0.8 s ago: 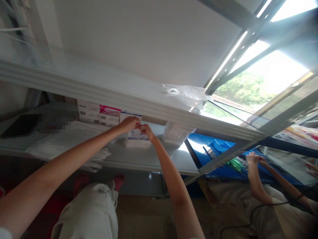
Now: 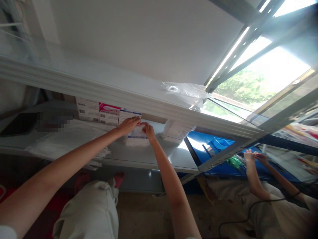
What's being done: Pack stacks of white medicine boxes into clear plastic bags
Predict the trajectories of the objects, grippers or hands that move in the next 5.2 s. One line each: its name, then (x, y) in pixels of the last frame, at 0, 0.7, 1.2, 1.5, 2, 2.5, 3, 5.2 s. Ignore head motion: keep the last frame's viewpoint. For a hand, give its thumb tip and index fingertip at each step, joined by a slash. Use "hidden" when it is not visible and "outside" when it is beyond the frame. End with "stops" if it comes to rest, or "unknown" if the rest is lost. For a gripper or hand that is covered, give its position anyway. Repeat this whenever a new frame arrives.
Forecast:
clear plastic bag of white and blue medicine boxes: (137, 137) (138, 137) (135, 138) (135, 138) (138, 137) (138, 138) (137, 137) (176, 129)
left hand: (139, 124)/(139, 125) (141, 130)/(141, 130) (139, 129)/(140, 129) (136, 127)/(137, 128) (125, 131)/(128, 134) (126, 138)/(125, 126) (130, 143)/(130, 129) unknown
right hand: (145, 123)/(140, 125) (142, 128)/(141, 131) (141, 128)/(141, 128) (143, 127)/(143, 128) (149, 134)/(151, 136) (146, 147)/(150, 129) (145, 144)/(146, 131) unknown

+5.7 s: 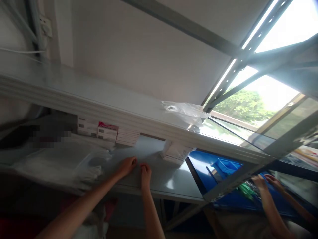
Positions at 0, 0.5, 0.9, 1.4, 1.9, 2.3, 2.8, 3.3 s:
clear plastic bag: hidden hidden (61, 159) (65, 159) (67, 162) (84, 166) (94, 177) (119, 159)
left hand: (136, 162)/(136, 164) (136, 165)/(137, 166) (114, 155)/(116, 151) (83, 160)/(80, 162) (78, 148)/(77, 149) (98, 151)/(96, 153) (112, 158)/(110, 160) (95, 145)/(96, 142)
right hand: (143, 168)/(139, 167) (137, 167)/(133, 165) (136, 167)/(133, 166) (137, 167)/(135, 166) (128, 163)/(126, 164) (98, 152)/(97, 158) (109, 164)/(112, 171) (148, 152)/(149, 156)

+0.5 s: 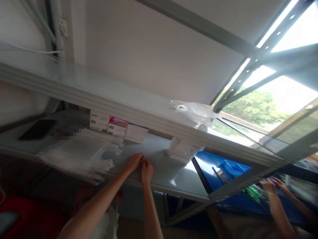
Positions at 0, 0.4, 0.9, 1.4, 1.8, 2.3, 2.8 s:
clear plastic bag: hidden (78, 150) (81, 151) (84, 154) (101, 157) (111, 168) (132, 154)
left hand: (143, 161)/(144, 162) (125, 150)/(126, 146) (96, 153)/(94, 155) (93, 142)/(91, 142) (112, 145)/(109, 147) (125, 152)/(123, 154) (110, 139)/(110, 137)
right hand: (145, 162)/(141, 161) (144, 162)/(141, 162) (145, 162)/(143, 162) (137, 159)/(135, 159) (112, 146)/(110, 152) (122, 158)/(124, 164) (157, 149)/(158, 152)

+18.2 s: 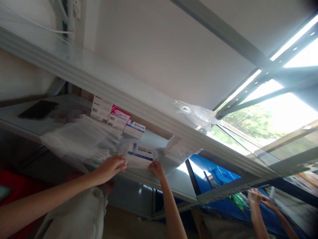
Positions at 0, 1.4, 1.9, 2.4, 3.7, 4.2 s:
left hand: (126, 167)/(123, 171) (151, 141)/(149, 144) (145, 142)/(148, 141) (140, 143)/(142, 144) (143, 147)/(146, 144) (131, 143)/(132, 145)
right hand: (149, 164)/(149, 164) (140, 147)/(143, 139) (148, 140)/(140, 142) unknown

